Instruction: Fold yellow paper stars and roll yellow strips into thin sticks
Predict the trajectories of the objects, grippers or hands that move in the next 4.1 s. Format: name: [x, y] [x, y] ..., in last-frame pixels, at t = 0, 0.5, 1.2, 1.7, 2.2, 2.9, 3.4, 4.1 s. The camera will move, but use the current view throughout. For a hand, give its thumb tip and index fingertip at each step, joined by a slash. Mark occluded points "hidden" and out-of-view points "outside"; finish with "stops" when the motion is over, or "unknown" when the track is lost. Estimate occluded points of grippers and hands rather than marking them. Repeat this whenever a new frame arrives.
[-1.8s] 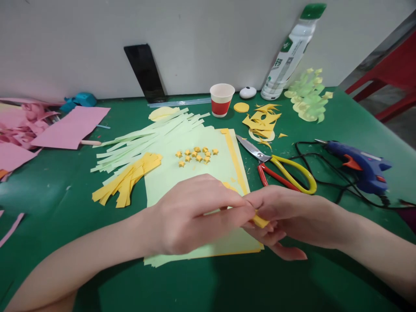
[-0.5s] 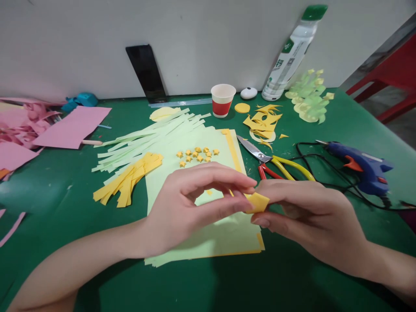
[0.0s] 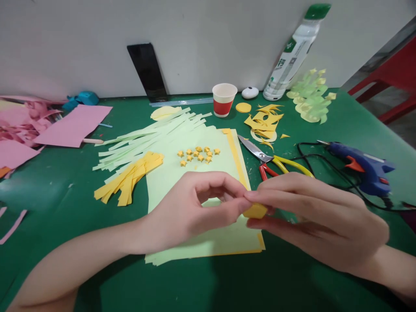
yellow folded paper star: [256, 211] [257, 211] [262, 211] [265, 210] [259, 209] [258, 211] [256, 221] [264, 217]
left hand: [250, 206]/[252, 217] [250, 219]/[257, 232] [247, 221]/[232, 230] [252, 213]/[244, 211] [241, 201]/[238, 199] [238, 212]/[232, 223] [236, 228]/[239, 233] [242, 215]/[239, 224]
right hand: [253, 217]/[239, 205] [250, 219]/[241, 208] [249, 213]/[239, 210] [262, 216]/[255, 204] [265, 215]/[246, 205] [258, 212]/[235, 219] [258, 234]/[234, 219] [256, 235]/[259, 216]

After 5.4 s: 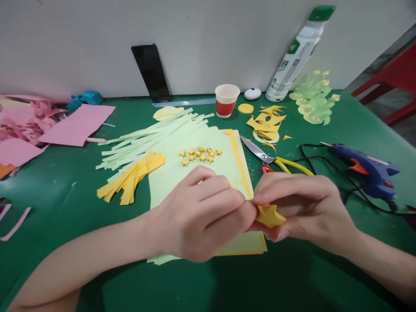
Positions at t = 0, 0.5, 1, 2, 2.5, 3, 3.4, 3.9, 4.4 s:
yellow folded paper star: [270, 216] [267, 220] [261, 221] [257, 216] [265, 221] [263, 195] [255, 206] [265, 225] [277, 227]
left hand: [253, 213]/[241, 218] [245, 215]/[239, 227] [244, 213]/[234, 226] [234, 212]/[233, 225] [245, 211]/[233, 226] [260, 213]/[242, 206] [255, 211]/[231, 217] [261, 230]/[234, 234] [274, 235]/[257, 234]
right hand: [265, 239]/[256, 201] [268, 245]/[267, 217] [277, 226]/[260, 208] [263, 230]/[252, 207] [269, 217]/[263, 214] [263, 195]/[266, 193] [257, 208]/[260, 205] [291, 222]/[272, 223] [286, 222]/[279, 237]

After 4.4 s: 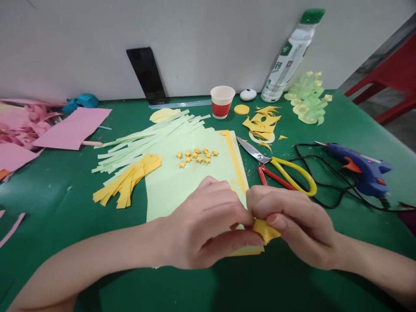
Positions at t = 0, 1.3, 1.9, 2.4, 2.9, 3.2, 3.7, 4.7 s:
yellow folded paper star: [265, 230] [254, 211] [259, 232] [248, 207] [256, 224] [251, 241] [227, 177] hidden
left hand: [260, 237]/[247, 236] [251, 217]/[241, 217] [257, 232]/[247, 238] [250, 215]/[238, 211] [253, 229]/[238, 233] [258, 245]/[240, 255] [229, 184]/[235, 175] [208, 162]/[209, 170]
right hand: [272, 225]/[267, 239] [262, 218]/[258, 219] [267, 228]/[259, 238] [253, 211]/[253, 214] [265, 222]/[259, 225] [265, 237]/[259, 246] [235, 172]/[242, 192] [225, 183]/[226, 184]

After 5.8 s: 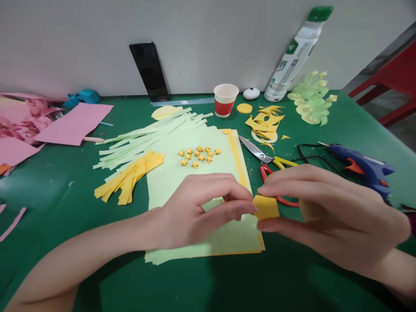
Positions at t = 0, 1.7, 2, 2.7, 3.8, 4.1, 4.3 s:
yellow folded paper star: [265, 207] [262, 212] [257, 213] [267, 218] [259, 223] [267, 227] [266, 223]
left hand: [254, 205]/[249, 222] [239, 214]/[235, 224] [240, 215]/[230, 230] [256, 224]/[245, 218] [243, 217]/[231, 233] [245, 207]/[241, 220] [245, 205]/[244, 215]

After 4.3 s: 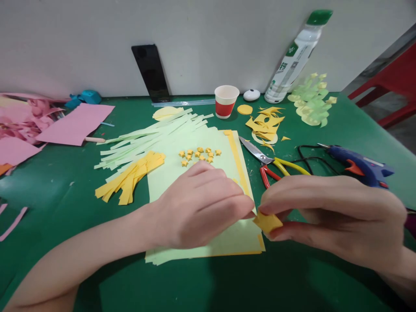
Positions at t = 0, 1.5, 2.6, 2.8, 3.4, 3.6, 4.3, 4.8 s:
yellow folded paper star: [267, 222] [261, 204] [261, 208] [261, 207] [255, 205] [257, 217] [269, 235] [280, 230]
left hand: [247, 205]/[245, 214] [247, 203]/[237, 210] [241, 201]/[237, 216] [247, 200]/[236, 210] [256, 208]/[238, 213] [258, 216]/[233, 231] [264, 234]/[248, 250] [263, 234]/[255, 237]
right hand: [265, 229]/[266, 223] [263, 221]/[265, 190] [261, 200]/[256, 202] [262, 199]/[260, 201] [260, 212]/[258, 205] [258, 223]/[258, 217] [278, 232]/[275, 241] [282, 225]/[275, 240]

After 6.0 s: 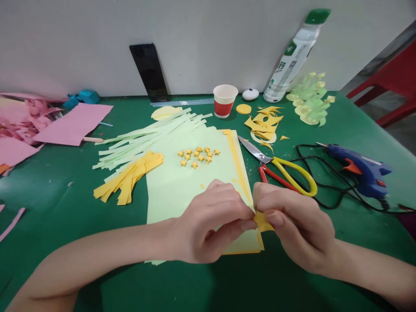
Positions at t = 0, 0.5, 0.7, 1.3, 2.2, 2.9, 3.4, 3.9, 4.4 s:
yellow folded paper star: [263, 222] [251, 205] [257, 211] [254, 201] [257, 200] [198, 148] stops
yellow folded paper pentagon: hidden hidden hidden hidden hidden [232, 200] [232, 200] [230, 202] [246, 183]
left hand: [259, 223]/[251, 236] [253, 211]/[235, 205] [251, 211]/[238, 213] [254, 204]/[244, 212] [251, 201]/[246, 204] [202, 150]/[201, 148] [202, 154]/[204, 155] [216, 164]/[216, 169] [233, 168]/[235, 189]
right hand: [268, 216]/[268, 232] [243, 200]/[267, 210] [256, 213]/[272, 215] [262, 191]/[268, 208] [270, 206]/[278, 224] [253, 183]/[254, 190] [249, 192]/[247, 192] [237, 201]/[230, 202] [245, 181]/[247, 187]

